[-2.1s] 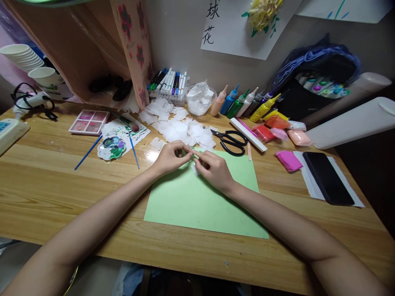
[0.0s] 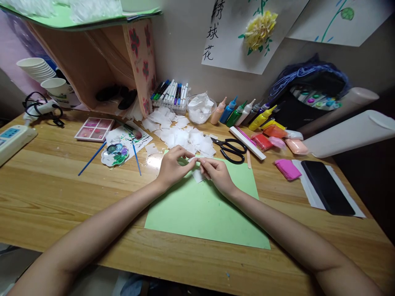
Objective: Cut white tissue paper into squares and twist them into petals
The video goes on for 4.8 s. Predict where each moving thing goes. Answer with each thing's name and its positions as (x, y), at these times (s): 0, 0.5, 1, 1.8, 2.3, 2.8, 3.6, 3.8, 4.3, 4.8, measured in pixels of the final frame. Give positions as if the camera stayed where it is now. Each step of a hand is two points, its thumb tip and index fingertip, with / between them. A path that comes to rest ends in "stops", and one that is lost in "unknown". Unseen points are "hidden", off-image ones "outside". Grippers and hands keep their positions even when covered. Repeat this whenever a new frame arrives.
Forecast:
left hand: (195, 158)/(195, 159) (195, 159)/(194, 160) (197, 159)/(195, 162) (197, 158)/(198, 164) (190, 153)/(190, 159) (179, 145)/(178, 153) (197, 161)/(196, 162) (197, 162)/(196, 164) (197, 162)/(195, 167) (201, 164)/(201, 163)
right hand: (201, 159)/(202, 172) (200, 160)/(203, 175) (198, 163)/(194, 164) (199, 162)/(197, 164) stops

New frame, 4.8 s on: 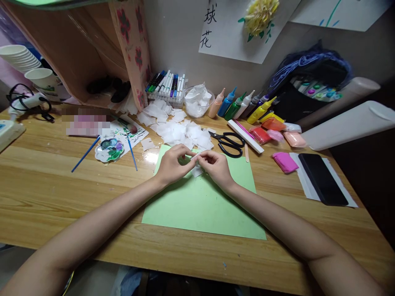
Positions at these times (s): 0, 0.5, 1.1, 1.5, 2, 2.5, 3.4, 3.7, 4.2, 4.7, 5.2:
white tissue square: (197, 171) (197, 171) (195, 171) (196, 162) (195, 159) (193, 157) (195, 156) (193, 157) (195, 156) (193, 159) (194, 156)
left hand: (198, 158)/(198, 157) (182, 144)/(182, 149) (169, 141)/(170, 134) (191, 154)/(187, 159) (195, 155)/(192, 160) (193, 152)/(188, 160) (194, 156)/(189, 159) (191, 157)/(187, 161) (194, 157)/(192, 158) (191, 158)/(188, 162) (190, 153)/(188, 157)
right hand: (196, 157)/(196, 160) (199, 156)/(202, 162) (201, 172)/(198, 168) (199, 163)/(199, 164) (197, 157)/(199, 159) (197, 156)/(196, 161) (199, 152)/(194, 161) (196, 158)/(191, 160) (197, 156)/(193, 158) (195, 159)/(192, 160) (197, 156)/(196, 151)

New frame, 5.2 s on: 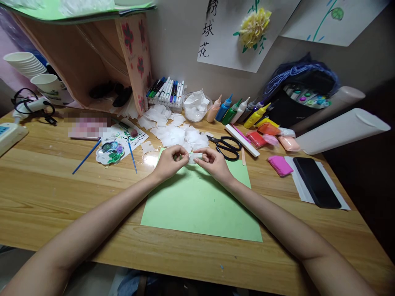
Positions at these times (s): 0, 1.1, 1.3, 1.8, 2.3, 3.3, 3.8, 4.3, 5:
right hand: (195, 159)/(195, 154) (194, 159)/(190, 165) (193, 160)/(189, 162) (194, 162)/(188, 165) (194, 160)/(194, 154) (196, 157)/(196, 161) (196, 159)/(195, 164) stops

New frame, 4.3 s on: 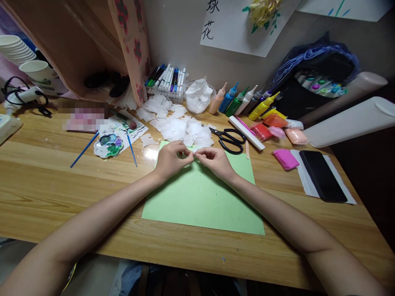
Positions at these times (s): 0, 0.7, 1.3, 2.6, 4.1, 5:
left hand: (193, 154)/(190, 158) (194, 153)/(192, 157) (195, 155)/(194, 157) (182, 141)/(182, 147) (197, 154)/(195, 152) (194, 152)/(193, 153)
right hand: (195, 155)/(193, 157) (194, 155)/(194, 156) (195, 154)/(197, 157) (198, 155)/(203, 158) (198, 147)/(198, 160) (196, 156)/(201, 164)

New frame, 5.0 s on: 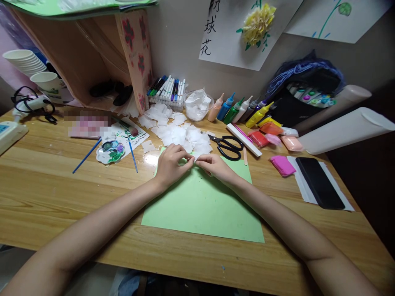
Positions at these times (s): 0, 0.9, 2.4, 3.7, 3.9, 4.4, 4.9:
left hand: (193, 158)/(192, 160) (195, 159)/(194, 159) (195, 159)/(195, 157) (194, 156)/(191, 156) (194, 155)/(191, 166) (191, 157)/(183, 168) (191, 156)/(185, 167)
right hand: (195, 162)/(200, 170) (194, 159)/(197, 169) (195, 158)/(194, 165) (194, 160)/(195, 162) (195, 159)/(197, 162) (194, 164)/(195, 161) (196, 166)/(194, 166)

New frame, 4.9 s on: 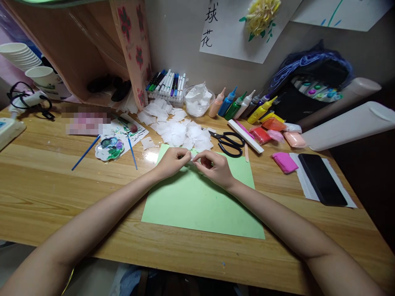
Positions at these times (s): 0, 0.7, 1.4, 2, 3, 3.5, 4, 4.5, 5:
white tissue square: (191, 161) (195, 153) hidden hidden hidden hidden hidden hidden hidden
pile of white tissue squares: (183, 134) (183, 134) (178, 129) (169, 120) (168, 116) (161, 117) (149, 112) stops
green card with white tissue flowers: (59, 2) (59, 2) (59, 2) (59, 2) (59, 2) (59, 2) (67, 5) (71, 7) outside
left hand: (192, 153)/(185, 164) (170, 136)/(173, 144) (172, 126)/(172, 128) (163, 157)/(161, 145) (189, 136)/(187, 122) (183, 139)/(182, 122) outside/(68, 31) outside/(75, 25) outside/(73, 31)
right hand: (196, 163)/(194, 163) (199, 155)/(197, 154) (187, 129)/(185, 132) (218, 137)/(213, 134) (220, 133)/(217, 129) (196, 141)/(190, 135) outside/(121, 4) (118, 2)/outside outside

